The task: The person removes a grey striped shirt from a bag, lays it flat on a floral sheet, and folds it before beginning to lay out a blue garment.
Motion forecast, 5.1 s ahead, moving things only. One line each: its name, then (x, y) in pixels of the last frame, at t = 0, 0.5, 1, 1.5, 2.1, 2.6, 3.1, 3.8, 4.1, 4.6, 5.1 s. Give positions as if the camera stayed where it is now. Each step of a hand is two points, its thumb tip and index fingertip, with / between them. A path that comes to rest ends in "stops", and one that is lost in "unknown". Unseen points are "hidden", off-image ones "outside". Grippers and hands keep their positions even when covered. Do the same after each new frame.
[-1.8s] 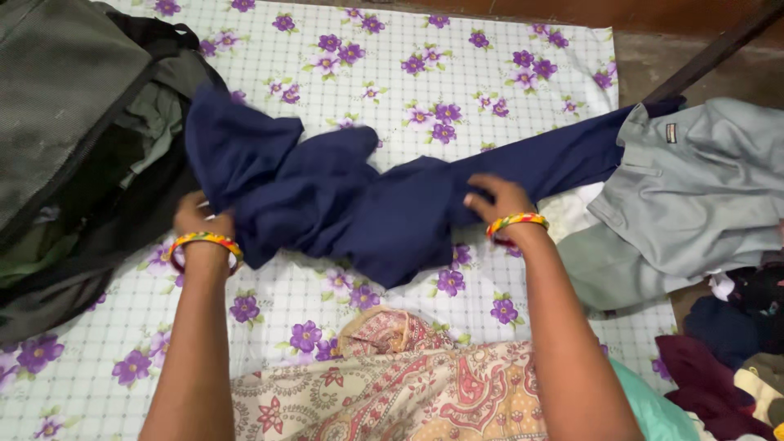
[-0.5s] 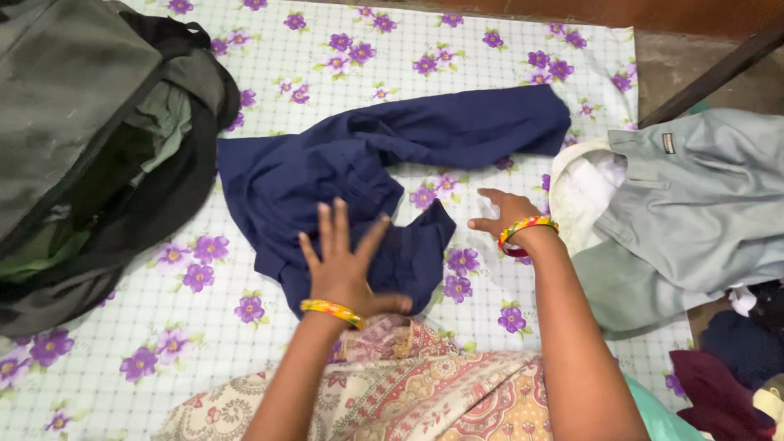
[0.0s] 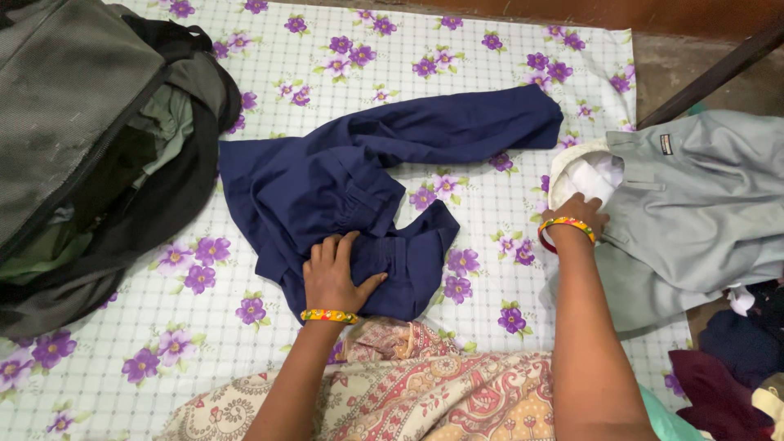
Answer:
navy blue trousers: (349, 190) (348, 193) (384, 182) (447, 172) (426, 201) (431, 205) (423, 207) (414, 197) (419, 174) (427, 184) (375, 212)
grey trousers with white lining: (680, 214) (672, 208) (663, 212) stops
left hand: (382, 278)/(355, 233) (382, 278)/(368, 236) (345, 196)/(345, 185) (248, 191)/(259, 178) (417, 298)/(431, 288) (345, 245)/(335, 239) (353, 246)/(335, 241) (364, 238)/(357, 225) (387, 252)/(391, 224) (388, 226)/(374, 220) (252, 137)/(221, 173)
right hand: (546, 217)/(578, 198) (535, 171)/(538, 166) (469, 207)/(490, 155) (576, 155)/(597, 130) (428, 207)/(432, 187) (507, 152)/(515, 151) (451, 217)/(449, 185) (419, 292)/(398, 251) (449, 255)/(422, 207) (469, 196)/(454, 181) (481, 216)/(484, 173)

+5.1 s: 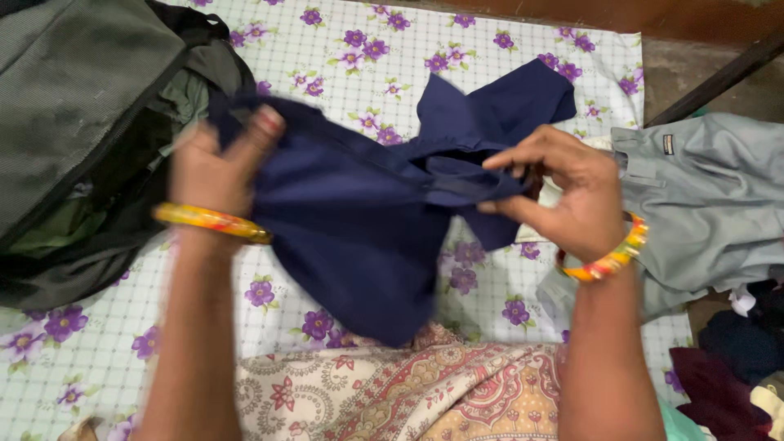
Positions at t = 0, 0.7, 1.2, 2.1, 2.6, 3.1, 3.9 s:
navy blue trousers: (386, 202) (387, 231) (374, 243) (386, 244) (392, 243) (396, 242) (437, 210)
left hand: (267, 127)/(234, 162) (349, 235)/(349, 242) (331, 228)/(335, 219) (379, 236)/(374, 229) (381, 233)/(375, 229) (380, 227)/(373, 224) (316, 215)/(283, 195)
right hand: (489, 208)/(494, 165) (409, 213)/(415, 191) (389, 225)/(370, 221) (408, 232)/(414, 225) (406, 221)/(412, 215) (403, 211)/(403, 198) (530, 162)/(569, 170)

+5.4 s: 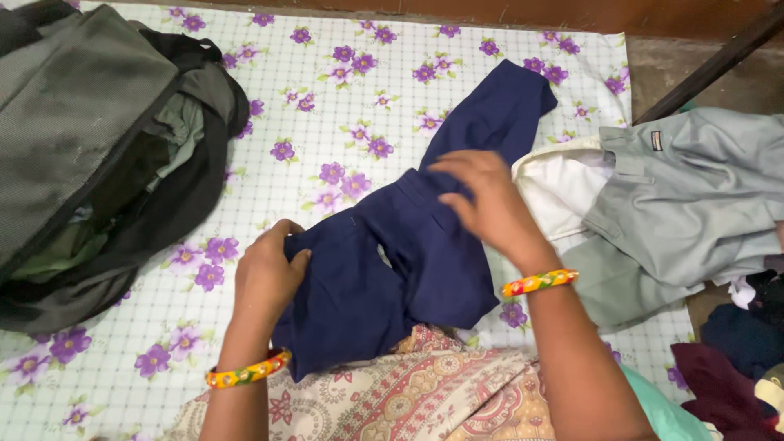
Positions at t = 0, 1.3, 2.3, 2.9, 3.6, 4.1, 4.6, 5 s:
navy blue trousers: (404, 239) (395, 256) (401, 257) (400, 258) (402, 251) stops
left hand: (310, 254)/(299, 234) (334, 228)/(326, 228) (335, 242)/(325, 240) (334, 244)/(322, 241) (333, 233)/(323, 233) (362, 228)/(357, 233) (373, 230)/(368, 233) (378, 233)/(375, 232)
right hand: (445, 200)/(437, 173) (379, 246)/(379, 230) (387, 247)/(359, 222) (396, 246)/(361, 223) (403, 235)/(387, 227) (399, 222)/(386, 214) (407, 231)/(406, 224) (401, 230)/(401, 218)

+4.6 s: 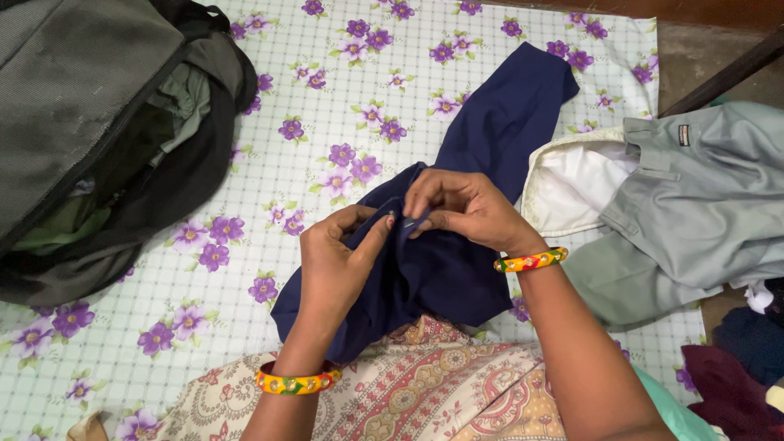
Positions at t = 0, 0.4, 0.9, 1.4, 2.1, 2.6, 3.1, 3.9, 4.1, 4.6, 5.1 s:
navy blue trousers: (423, 245) (422, 245) (423, 238) (421, 232) (417, 206) (428, 210) (420, 221) (432, 193) (434, 158) (483, 111) (489, 72)
left hand: (387, 219)/(382, 222) (393, 223)/(390, 221) (397, 224)/(389, 221) (346, 242)/(328, 238) (402, 291)/(380, 293) (415, 299)/(411, 299) (407, 271)/(397, 274) (364, 189)/(356, 178) (415, 169)/(386, 151) outside outside
right hand: (422, 221)/(422, 214) (416, 220)/(417, 207) (418, 209)/(420, 200) (433, 197)/(436, 158) (387, 257)/(385, 250) (429, 267)/(426, 263) (433, 197)/(432, 186) (473, 149)/(490, 143) (439, 190)/(454, 170) (404, 202)/(470, 136) (496, 174)/(502, 153)

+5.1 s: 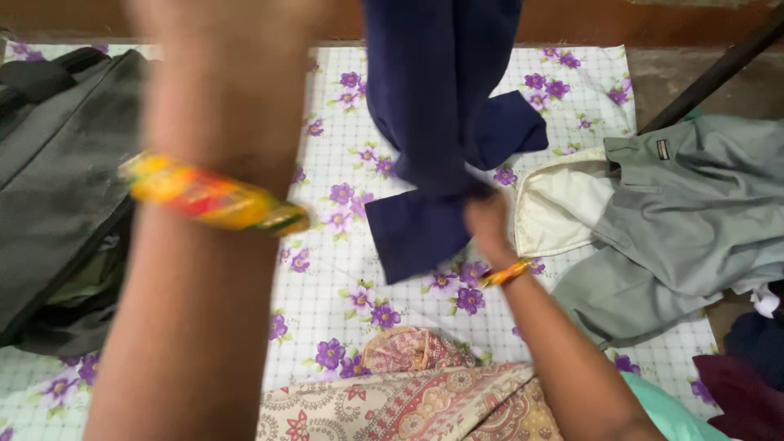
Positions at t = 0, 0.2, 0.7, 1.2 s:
navy blue trousers: (441, 104) (357, 81) (356, 219) (352, 213)
left hand: outside (80, 108)/(48, 67) (165, 308)/(147, 305) (312, 286)/(284, 242)
right hand: (468, 191)/(472, 171) (575, 158)/(582, 142) (474, 207)/(475, 187) (437, 203)/(448, 180)

